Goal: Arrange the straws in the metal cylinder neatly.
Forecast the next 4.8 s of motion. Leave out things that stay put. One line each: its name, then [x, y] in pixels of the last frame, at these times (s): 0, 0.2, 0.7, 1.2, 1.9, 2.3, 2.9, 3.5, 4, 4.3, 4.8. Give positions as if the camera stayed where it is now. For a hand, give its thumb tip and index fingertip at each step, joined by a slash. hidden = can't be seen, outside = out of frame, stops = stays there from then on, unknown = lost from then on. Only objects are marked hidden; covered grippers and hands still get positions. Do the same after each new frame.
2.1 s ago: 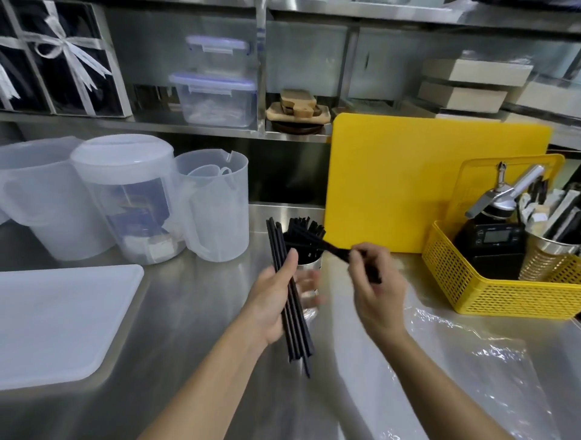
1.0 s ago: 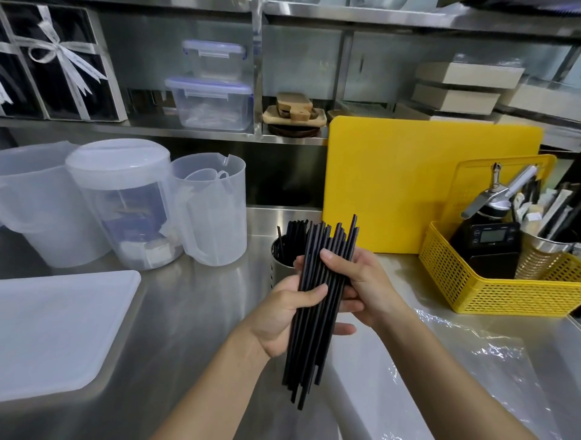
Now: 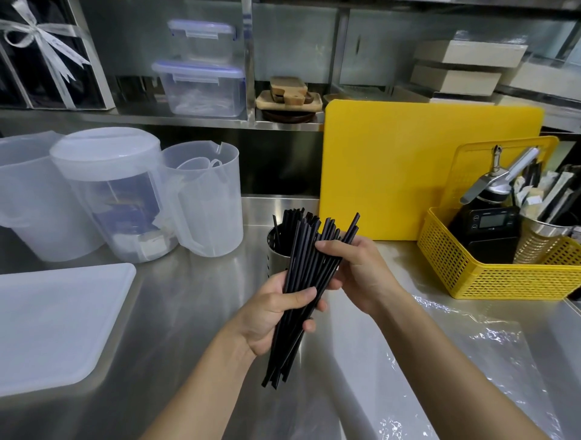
bundle of black straws: [303, 295] [303, 296] [267, 294] [233, 247] [247, 235] [299, 264] [338, 193] [300, 231] hidden hidden hidden
single black straw: hidden hidden [346, 160] [280, 238] hidden hidden hidden hidden hidden hidden hidden
left hand: [321, 293]/[333, 276] [321, 301]/[335, 283] [284, 257]/[293, 263] [240, 211]/[244, 220] [268, 215]/[263, 230] [323, 278]/[307, 280] [238, 237]/[244, 241] [285, 240]/[266, 219] [282, 217]/[280, 203] [283, 217]/[291, 212] [294, 213]/[294, 215]
right hand: [314, 245]/[313, 251] [324, 227]/[328, 233] [393, 187]/[412, 188] [304, 246]/[312, 251] [286, 256]/[272, 258] [284, 222]/[291, 218] [343, 143]/[354, 156] [307, 200]/[312, 199] [323, 214]/[322, 218] [324, 223]/[321, 226] [325, 229]/[323, 231]

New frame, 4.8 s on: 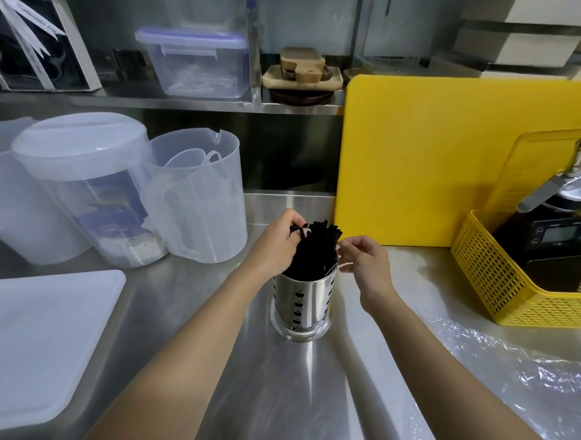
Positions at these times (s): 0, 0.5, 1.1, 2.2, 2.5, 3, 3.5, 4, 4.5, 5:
bundle of black straws: [300, 249] [291, 229] [285, 173] [271, 237] [288, 310] [293, 322] [287, 328] [288, 340] [285, 349] [282, 345]
left hand: [305, 223]/[305, 225] [280, 184]/[287, 185] [265, 97]/[272, 91] [289, 188]/[284, 206] [324, 250]/[320, 282] [319, 284]/[336, 275] [316, 292]/[328, 282] [318, 307]/[335, 292] [314, 309]/[322, 309] [316, 331]/[334, 321]
right hand: [343, 242]/[341, 245] [357, 239]/[353, 243] [264, 220]/[290, 173] [321, 236]/[297, 246] [304, 231]/[290, 242] [300, 248]/[298, 254] [291, 260]/[287, 255] [286, 278]/[281, 270] [289, 278]/[289, 271] [301, 239]/[307, 242]

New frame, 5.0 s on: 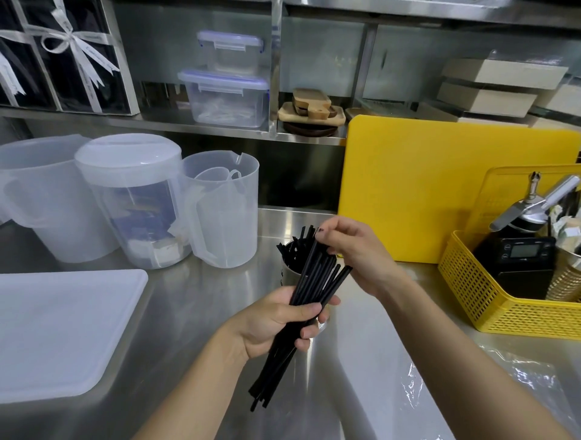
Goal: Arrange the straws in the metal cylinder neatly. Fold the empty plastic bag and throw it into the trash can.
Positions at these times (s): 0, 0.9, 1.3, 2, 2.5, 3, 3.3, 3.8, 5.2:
bundle of black straws: [298, 319] [238, 260] [266, 247] [350, 207] [313, 253] hidden hidden hidden hidden
clear plastic bag: [486, 388] [486, 388] [486, 388] [486, 388] [486, 388] [486, 388] [486, 388] outside outside
left hand: [325, 308]/[339, 303] [220, 218]/[229, 232] [284, 215]/[274, 234] [348, 222]/[335, 191] [318, 261]/[312, 248] [412, 291]/[393, 259] [465, 399]/[444, 349] [434, 419]/[409, 375] [382, 397]/[407, 410]
right hand: [314, 237]/[320, 239] [303, 252]/[291, 261] [320, 238]/[317, 250] [351, 165]/[361, 183] [298, 259]/[309, 253] [405, 270]/[412, 252] [504, 380]/[524, 346] outside outside

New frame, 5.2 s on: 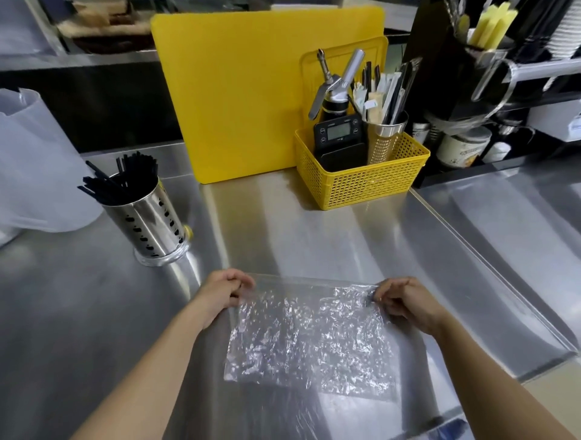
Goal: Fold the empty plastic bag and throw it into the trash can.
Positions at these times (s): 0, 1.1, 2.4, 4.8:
clear plastic bag: [310, 334] [278, 280] [224, 386] [456, 427]
left hand: [236, 285]/[252, 286] [233, 245]/[262, 259] [195, 316]/[210, 294] [438, 430]/[431, 422]
right hand: [388, 301]/[379, 303] [308, 269]/[310, 263] [305, 326]/[303, 319] [449, 431]/[449, 421]

